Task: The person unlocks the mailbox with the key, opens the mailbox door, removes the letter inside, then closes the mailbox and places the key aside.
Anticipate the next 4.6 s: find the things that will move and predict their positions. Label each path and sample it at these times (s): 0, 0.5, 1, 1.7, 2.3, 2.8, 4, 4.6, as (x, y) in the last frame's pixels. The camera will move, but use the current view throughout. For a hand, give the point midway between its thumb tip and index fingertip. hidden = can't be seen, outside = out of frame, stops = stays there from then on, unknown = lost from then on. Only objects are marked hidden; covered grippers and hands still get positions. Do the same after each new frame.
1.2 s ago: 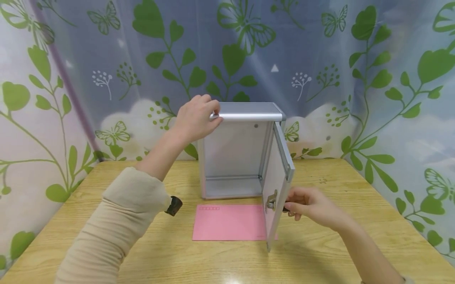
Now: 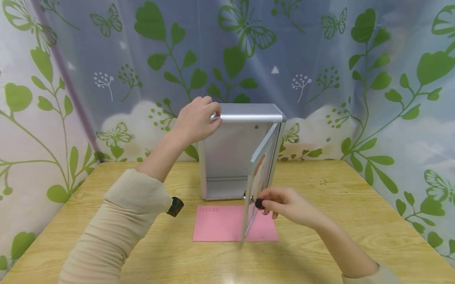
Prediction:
silver-framed mailbox door with red print: (261, 178) (255, 176) (249, 173) (245, 169) (242, 168) (241, 166) stops
small key with black head: (259, 204) (248, 199) (238, 194) (229, 188) (224, 182) (221, 177) (219, 169) (218, 167)
right hand: (258, 200) (248, 197) (239, 192) (230, 186) (225, 180) (222, 176) (219, 170) (218, 169)

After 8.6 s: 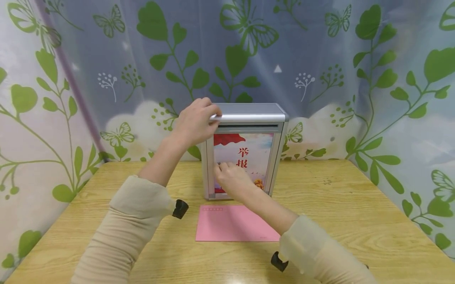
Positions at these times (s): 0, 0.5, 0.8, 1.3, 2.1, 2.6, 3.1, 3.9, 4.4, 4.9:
small key with black head: hidden (219, 169) (221, 168) (221, 168) (223, 168) (222, 168) (223, 170) (223, 174) (228, 181) (258, 191)
right hand: (220, 169) (219, 172) (222, 172) (223, 172) (224, 172) (225, 172) (224, 173) (223, 176) (232, 186) (260, 195)

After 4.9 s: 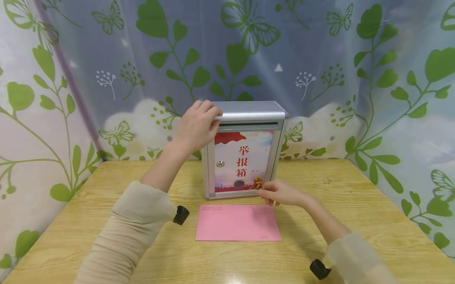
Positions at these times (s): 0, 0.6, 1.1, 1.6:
small key with black head: (259, 190) (281, 202) (286, 208) (285, 209)
right hand: (260, 195) (281, 205) (284, 209) (284, 210)

